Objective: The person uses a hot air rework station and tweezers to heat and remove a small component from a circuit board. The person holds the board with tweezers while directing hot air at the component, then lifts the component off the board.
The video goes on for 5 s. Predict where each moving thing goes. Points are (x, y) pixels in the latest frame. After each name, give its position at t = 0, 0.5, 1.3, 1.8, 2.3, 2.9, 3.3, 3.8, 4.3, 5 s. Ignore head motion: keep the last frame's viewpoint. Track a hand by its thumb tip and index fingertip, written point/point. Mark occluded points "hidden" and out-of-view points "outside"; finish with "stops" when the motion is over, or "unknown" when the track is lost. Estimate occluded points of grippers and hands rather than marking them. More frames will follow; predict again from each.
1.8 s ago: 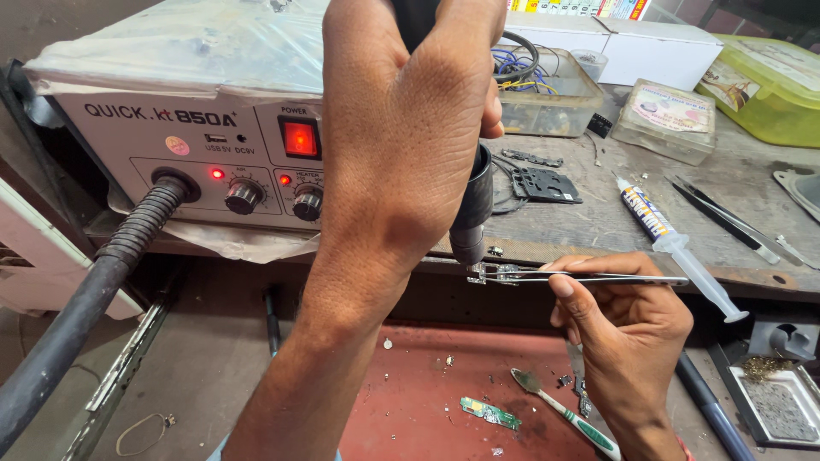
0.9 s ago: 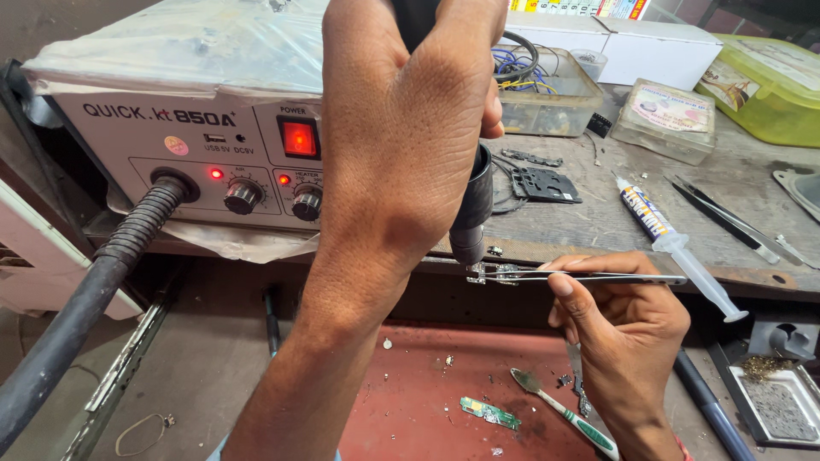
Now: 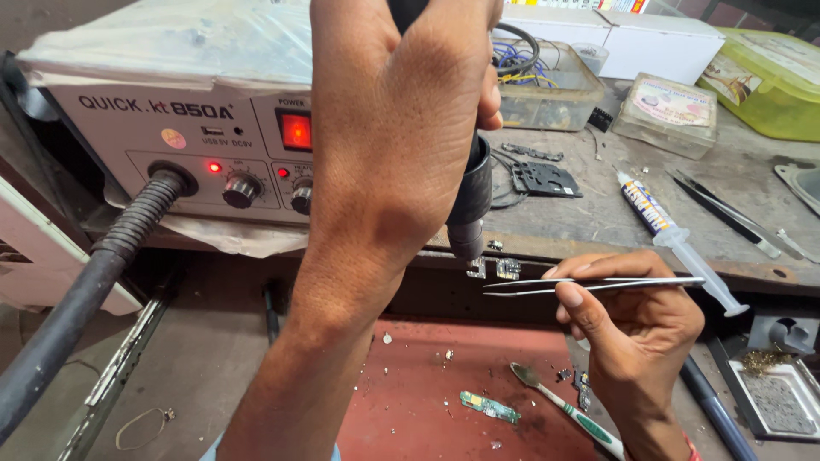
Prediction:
black hot air gun: (474, 174) (475, 178) (471, 173) (496, 191) (395, 246) (373, 315) (354, 330) (358, 358) (370, 371) (365, 364)
dark metal tweezers: (594, 284) (596, 281) (606, 281) (613, 286) (636, 321) (667, 383) (663, 402) (654, 433) (653, 436) (647, 434)
left hand: outside/(480, 65) outside/(477, 103) (461, 16)/(478, 97) (494, 27)/(494, 110) (379, 180)/(371, 185) (337, 284)/(340, 280) (312, 306)/(312, 300) (316, 337)/(316, 332) (338, 339)/(329, 335) (332, 336)/(331, 329)
right hand: (570, 284)/(586, 276) (569, 280)/(588, 273) (583, 279)/(600, 271) (587, 280)/(605, 277) (605, 312)/(613, 311) (643, 377)/(656, 372) (638, 401)/(645, 387) (628, 434)/(634, 418) (626, 434)/(630, 422) (621, 430)/(626, 420)

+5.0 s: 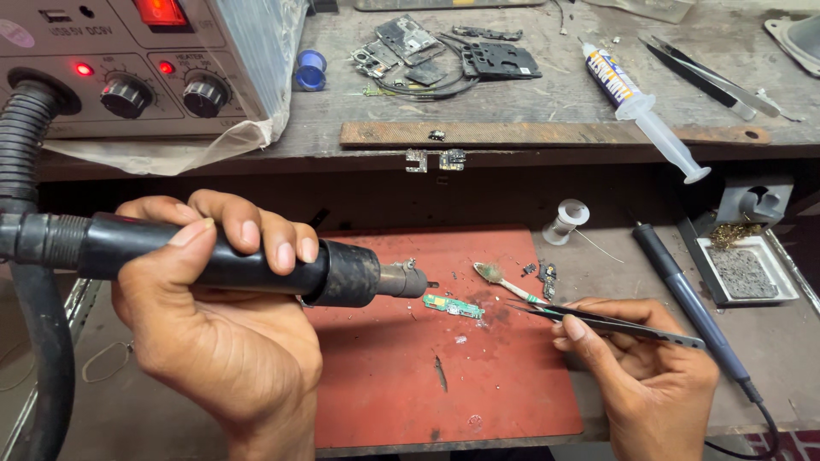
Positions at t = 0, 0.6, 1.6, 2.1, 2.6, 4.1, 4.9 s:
black hot air gun: (243, 266) (244, 265) (192, 287) (191, 284) (190, 287) (58, 190) outside
dark metal tweezers: (605, 323) (607, 323) (584, 309) (584, 312) (588, 310) (616, 269) (561, 66)
left hand: (184, 232)/(189, 227) (188, 234)/(187, 226) (124, 254)/(124, 260) (128, 247)/(127, 255) (128, 251)/(128, 257) outside unknown
right hand: (578, 322)/(583, 312) (581, 322)/(588, 315) (561, 313)/(565, 300) (561, 319)/(565, 304) (568, 316)/(570, 303) (635, 271)/(607, 276) (509, 105)/(512, 75)

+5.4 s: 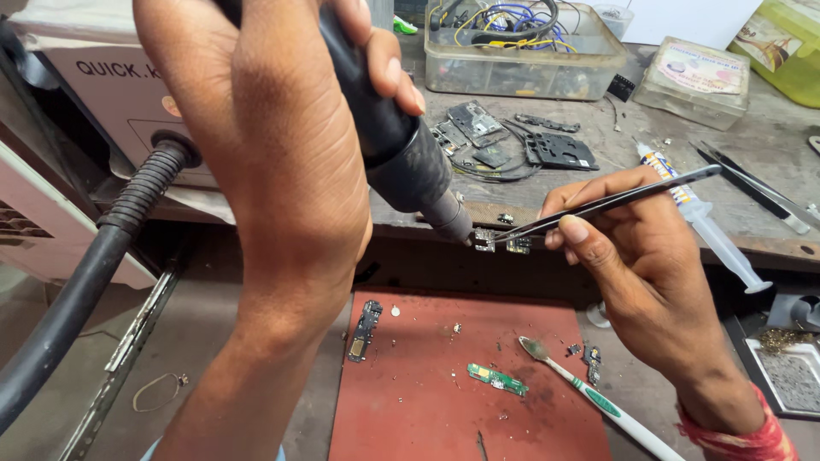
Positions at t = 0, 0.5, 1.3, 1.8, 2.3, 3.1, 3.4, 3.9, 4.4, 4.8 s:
black hot air gun: (378, 128) (423, 112) (419, 107) (430, 106) (430, 113) (423, 104) (419, 105) (424, 106) stops
dark metal tweezers: (607, 202) (622, 219) (618, 227) (615, 231) stops
left hand: outside/(317, 13) outside/(388, 19) outside/(394, 21) outside/(415, 40) outside/(411, 33) outside/(395, 33) outside/(391, 32) outside/(399, 37) outside/(403, 39) outside/(405, 40)
right hand: (569, 227)/(580, 203) (590, 233)/(594, 215) (587, 241)/(590, 221) (580, 242)/(585, 226) (580, 240)/(584, 227) (577, 243)/(582, 230) stops

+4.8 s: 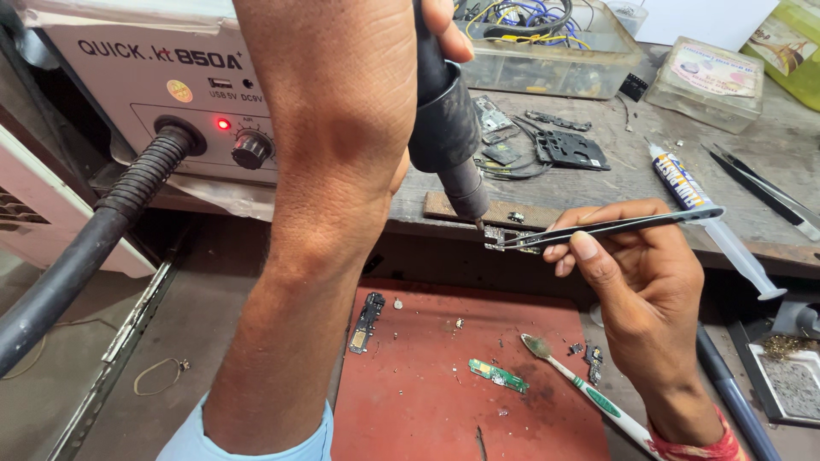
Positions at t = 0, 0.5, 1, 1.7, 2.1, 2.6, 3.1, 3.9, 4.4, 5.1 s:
black hot air gun: (436, 90) (457, 104) (490, 129) (501, 138) (502, 139) (500, 140) (500, 140) (501, 138) (497, 138) (498, 124)
left hand: outside/(417, 19) outside/(443, 22) outside/(473, 33) outside/(496, 26) outside/(495, 28) outside/(494, 28) outside/(494, 29) outside/(496, 32) outside/(492, 35) outside/(478, 12)

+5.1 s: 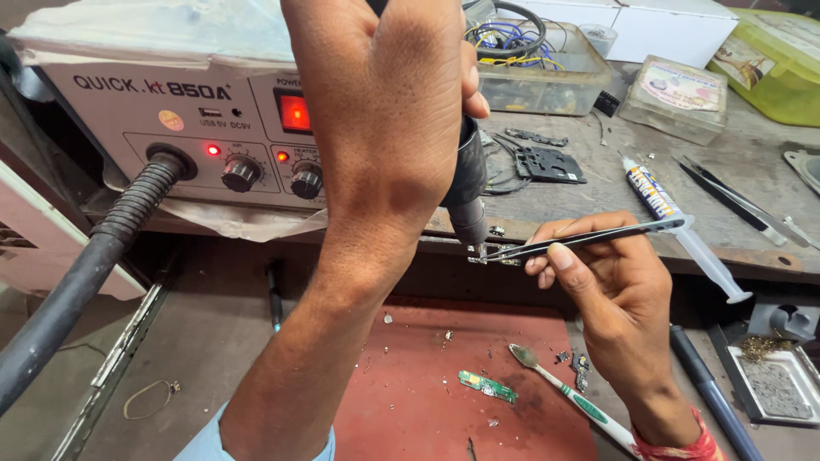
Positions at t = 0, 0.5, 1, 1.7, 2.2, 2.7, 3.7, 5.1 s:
left hand: outside/(445, 53) outside/(451, 18) outside/(441, 10) outside/(441, 7) outside/(440, 7) outside/(445, 10) outside/(447, 24) outside/(462, 52)

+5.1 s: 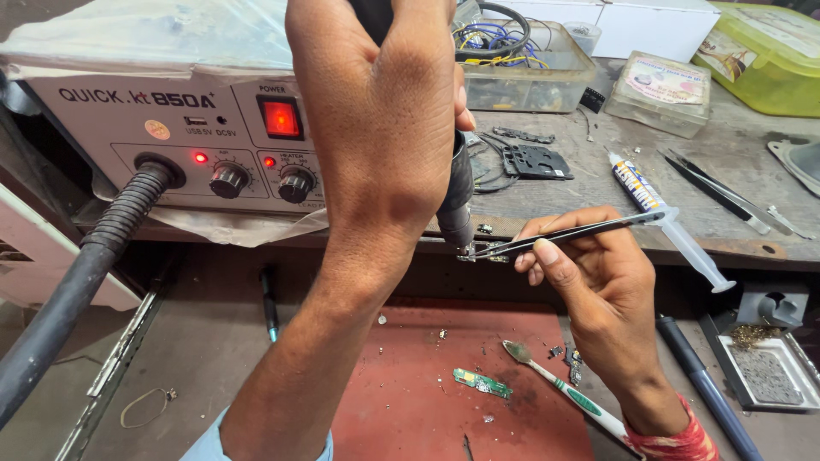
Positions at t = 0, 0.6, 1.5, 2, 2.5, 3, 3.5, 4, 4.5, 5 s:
left hand: outside/(440, 54) outside/(430, 57) outside/(431, 59) outside/(427, 56) outside/(431, 58) outside/(429, 50) outside/(423, 40) outside/(420, 40) outside/(421, 45) outside/(422, 49)

